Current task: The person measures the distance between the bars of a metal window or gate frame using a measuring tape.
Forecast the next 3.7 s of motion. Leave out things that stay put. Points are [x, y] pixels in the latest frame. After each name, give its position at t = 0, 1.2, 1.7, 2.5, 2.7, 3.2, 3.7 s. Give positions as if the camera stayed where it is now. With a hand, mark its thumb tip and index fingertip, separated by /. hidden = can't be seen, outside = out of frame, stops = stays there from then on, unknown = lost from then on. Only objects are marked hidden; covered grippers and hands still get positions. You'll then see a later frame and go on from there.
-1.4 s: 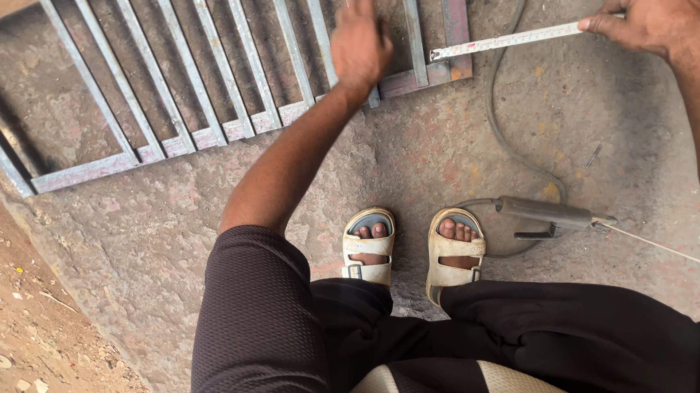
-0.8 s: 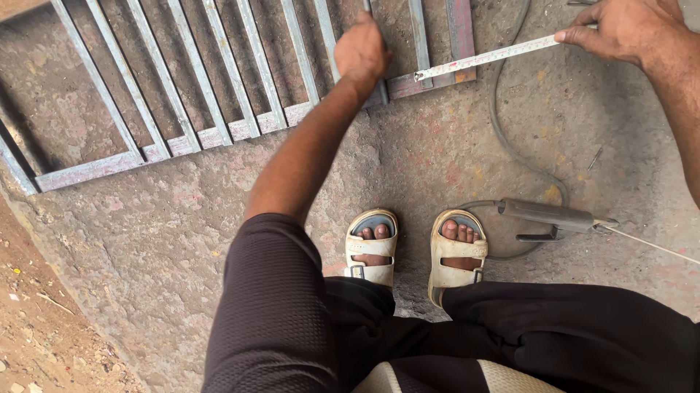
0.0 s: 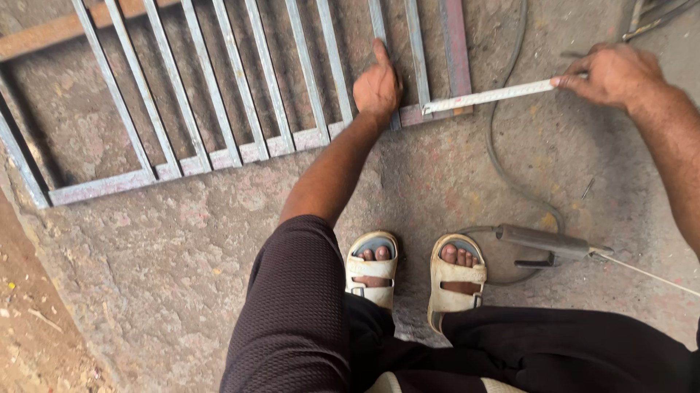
white measuring tape: [494, 95] [469, 98] stops
flat gray metal bar: [384, 52] [385, 77] stops
left hand: [396, 70]/[369, 37] [393, 85]/[385, 96] [395, 82]/[388, 100] stops
right hand: [556, 89]/[574, 78] [528, 88]/[548, 76] [528, 92]/[548, 77] [529, 89]/[550, 78] [527, 89]/[546, 78] [527, 93]/[546, 84] [522, 92]/[543, 83]

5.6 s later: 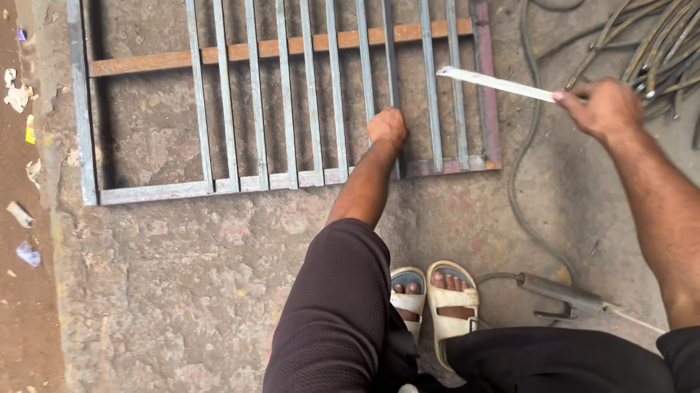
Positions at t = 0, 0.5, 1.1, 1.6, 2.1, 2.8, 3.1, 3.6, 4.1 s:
white measuring tape: [501, 84] [496, 108] [516, 145] [497, 135] [475, 88] [471, 89] [475, 93] [473, 154] [467, 162]
flat gray metal bar: [393, 85] [401, 104] [409, 136] [403, 133] [402, 109] [402, 108] [402, 116] [406, 144] [407, 148]
left hand: [397, 124]/[396, 124] [406, 128]/[390, 107] [414, 118]/[392, 99] [410, 128]/[393, 120] [410, 139]/[396, 142] [410, 143]/[397, 142] [411, 136]/[396, 143] [404, 132]/[402, 142] [406, 132]/[403, 140]
right hand: [550, 97]/[570, 93] [549, 118]/[567, 116] [568, 148]/[594, 146] [549, 138]/[568, 137] [519, 106]/[530, 107] [517, 109]/[527, 112] [519, 110]/[533, 111] [520, 147]/[537, 141] [512, 158]/[526, 148]

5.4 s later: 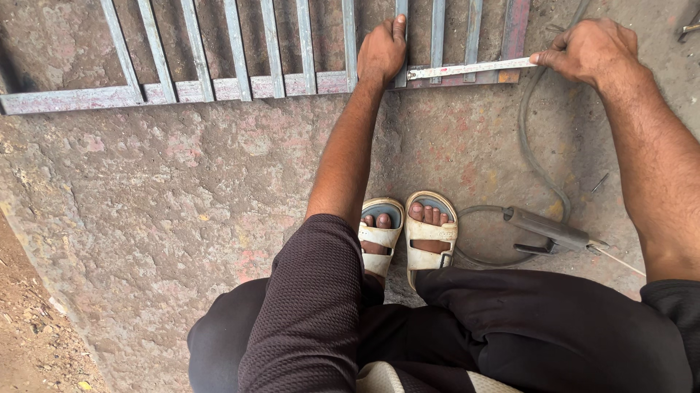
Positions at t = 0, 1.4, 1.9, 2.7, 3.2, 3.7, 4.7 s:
white measuring tape: [475, 68] [475, 70] [476, 70] [475, 69] [474, 67] [459, 65] [447, 42]
flat gray metal bar: [401, 43] [402, 48] [402, 48] [403, 48] [403, 46] [399, 23] [399, 23]
flat gray metal bar: [350, 45] [350, 45] [350, 45] [350, 45] [350, 45] [353, 43] outside
left hand: [399, 19]/[394, 25] [401, 17]/[396, 25] [402, 18]/[398, 25] [401, 18]/[398, 32] [401, 17]/[398, 28] outside [354, 59]/[355, 59]
right hand: [534, 67]/[558, 53] [537, 68]/[560, 56] [536, 67]/[560, 54] [535, 66]/[559, 54] [534, 66]/[556, 53] [521, 55]/[543, 44] [508, 45]/[526, 39]

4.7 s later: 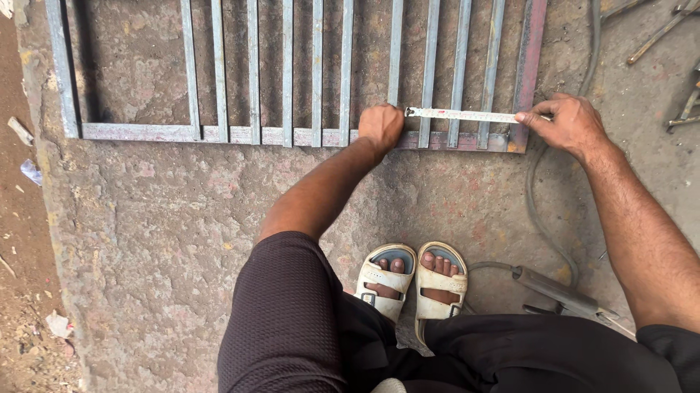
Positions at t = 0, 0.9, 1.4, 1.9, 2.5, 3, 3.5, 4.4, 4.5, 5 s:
white measuring tape: [465, 115] [460, 136] [473, 121] [487, 105] [486, 110] [481, 108] [472, 137] [458, 142] stops
flat gray metal bar: [395, 72] [393, 103] [401, 69] [397, 53] [391, 29] [391, 37] [388, 99] stops
left hand: [383, 121]/[383, 121] [397, 119]/[389, 119] [417, 95]/[398, 95] [394, 86]/[380, 80] [396, 98]/[379, 84] [400, 94]/[384, 82] [393, 107]/[388, 122] stops
right hand: [518, 122]/[534, 119] [512, 138]/[531, 131] unknown

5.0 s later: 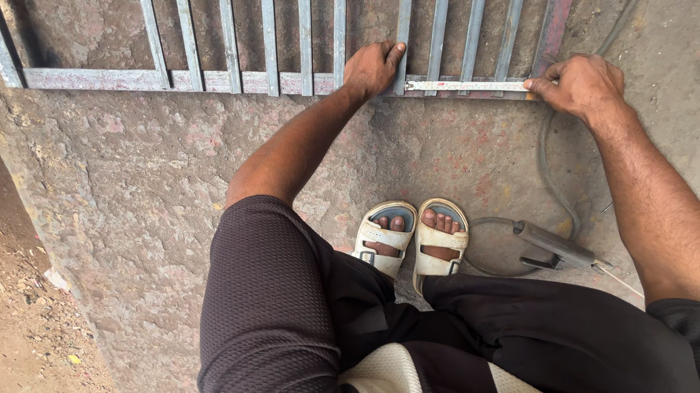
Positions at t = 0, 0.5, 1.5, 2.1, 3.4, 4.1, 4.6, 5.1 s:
white measuring tape: [468, 85] [469, 85] [470, 53] [472, 52] [442, 80] [429, 80] [454, 65] [467, 66]
flat gray metal bar: [339, 45] [339, 45] [340, 0] outside [356, 33] [360, 40] [369, 38] [372, 11]
left hand: [403, 46]/[397, 59] [404, 46]/[399, 57] [352, 28]/[334, 28] [343, 27]/[340, 24] [360, 41]/[353, 47] [365, 40]/[358, 44] [377, 42]/[362, 43] [382, 41]/[360, 38]
right hand: [525, 90]/[546, 86] [526, 89]/[547, 84] [529, 71]/[540, 75] [530, 71]/[544, 71] [500, 86]/[519, 78] [486, 86]/[506, 80] [514, 75]/[537, 71] [528, 77]/[550, 73]

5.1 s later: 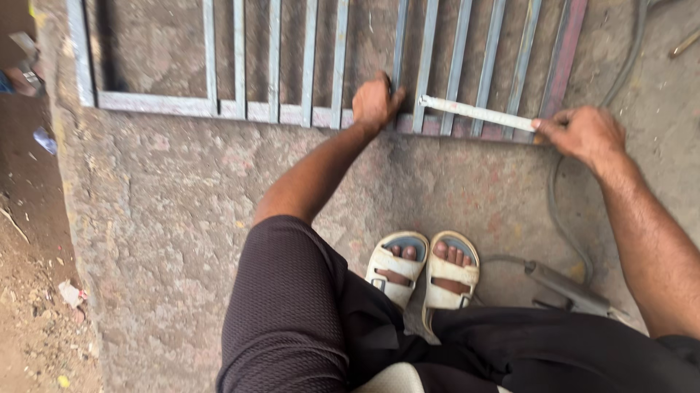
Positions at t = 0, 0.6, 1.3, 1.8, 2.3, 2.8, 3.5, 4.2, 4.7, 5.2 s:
white measuring tape: [479, 114] [478, 113] [481, 112] [483, 112] [455, 122] [453, 125] [452, 124] [452, 125] [453, 124] [314, 35]
flat gray metal bar: [425, 66] [425, 66] [425, 66] [425, 66] [387, 81] [389, 81] [391, 86] [392, 89] [392, 87] [211, 92]
flat gray metal bar: [397, 63] [389, 42] [396, 22] [391, 63] [337, 85] stops
left hand: [403, 89]/[384, 85] [394, 76]/[379, 81] [399, 79]/[383, 85] [398, 75]/[381, 83] [392, 96]/[384, 107] [393, 92]/[383, 107] [394, 93]/[387, 104] [395, 94]/[388, 106] [395, 92]/[388, 104] [197, 96]/[193, 102]
right hand: [535, 126]/[555, 124] [532, 127]/[552, 128] [536, 126]/[555, 124] [536, 126]/[557, 124] [510, 130]/[528, 126] [508, 131]/[527, 126] [503, 130]/[523, 127] [505, 131]/[525, 129] [504, 128]/[524, 125] [370, 29]/[386, 24]

